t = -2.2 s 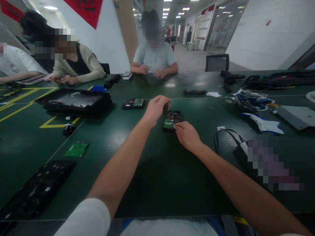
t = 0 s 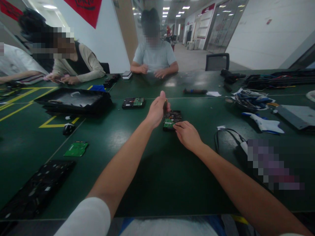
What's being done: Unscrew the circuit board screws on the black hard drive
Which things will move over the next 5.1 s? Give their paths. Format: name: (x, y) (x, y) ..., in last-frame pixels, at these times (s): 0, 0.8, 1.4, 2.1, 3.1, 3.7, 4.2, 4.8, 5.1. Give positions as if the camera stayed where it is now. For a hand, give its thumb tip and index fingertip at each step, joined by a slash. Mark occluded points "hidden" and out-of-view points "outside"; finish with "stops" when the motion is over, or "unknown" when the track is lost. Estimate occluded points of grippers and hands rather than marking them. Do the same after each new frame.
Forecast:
left hand: (166, 88)/(168, 102) (170, 90)/(172, 104) (168, 92)/(167, 104) (163, 88)/(165, 101) (169, 93)/(167, 103) (172, 94)/(171, 102) (166, 90)/(170, 103) (171, 94)/(169, 102) (164, 90)/(169, 102)

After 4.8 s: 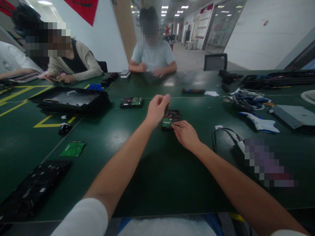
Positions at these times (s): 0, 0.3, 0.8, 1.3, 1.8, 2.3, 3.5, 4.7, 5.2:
left hand: (169, 93)/(168, 101) (163, 89)/(168, 102) (171, 95)/(170, 103) (170, 95)/(166, 99) (166, 98)/(167, 101) (165, 97)/(167, 101) (172, 98)/(168, 101) (165, 92)/(166, 101) (172, 94)/(168, 105)

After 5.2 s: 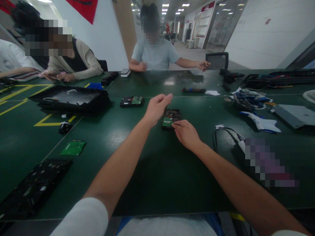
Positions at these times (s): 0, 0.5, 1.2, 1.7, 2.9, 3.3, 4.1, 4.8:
left hand: (172, 94)/(169, 104) (169, 92)/(166, 101) (170, 90)/(167, 101) (172, 95)/(171, 101) (167, 95)/(168, 100) (165, 92)/(168, 100) (172, 94)/(169, 102) (171, 94)/(169, 101)

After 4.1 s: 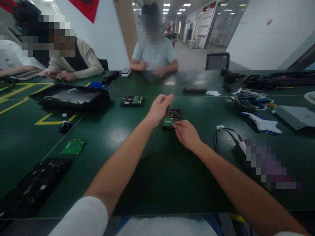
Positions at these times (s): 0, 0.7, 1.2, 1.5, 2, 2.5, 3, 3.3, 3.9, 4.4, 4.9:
left hand: (173, 94)/(169, 102) (172, 94)/(169, 101) (173, 96)/(172, 106) (170, 95)/(169, 100) (168, 96)/(171, 104) (171, 92)/(168, 101) (174, 93)/(173, 101) (166, 87)/(169, 101) (173, 92)/(169, 103) (174, 93)/(169, 100) (169, 94)/(168, 100)

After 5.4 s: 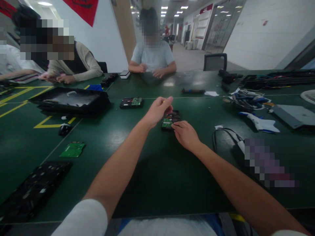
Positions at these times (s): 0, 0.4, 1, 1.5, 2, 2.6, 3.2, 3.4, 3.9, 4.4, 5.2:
left hand: (174, 96)/(169, 105) (172, 96)/(169, 103) (165, 93)/(168, 101) (170, 94)/(169, 104) (168, 96)/(168, 103) (171, 95)/(167, 104) (169, 94)/(167, 101) (170, 95)/(167, 102) (164, 96)/(165, 100) (168, 93)/(164, 99) (169, 97)/(167, 101)

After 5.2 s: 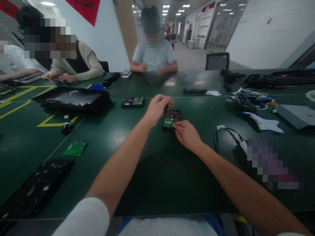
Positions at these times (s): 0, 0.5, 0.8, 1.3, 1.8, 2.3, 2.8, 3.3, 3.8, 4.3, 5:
left hand: (171, 96)/(169, 100) (168, 91)/(167, 101) (171, 91)/(169, 103) (172, 94)/(170, 103) (170, 96)/(169, 102) (167, 89)/(167, 102) (173, 93)/(172, 103) (171, 92)/(169, 102) (168, 91)/(170, 100) (170, 93)/(168, 101) (170, 92)/(167, 100)

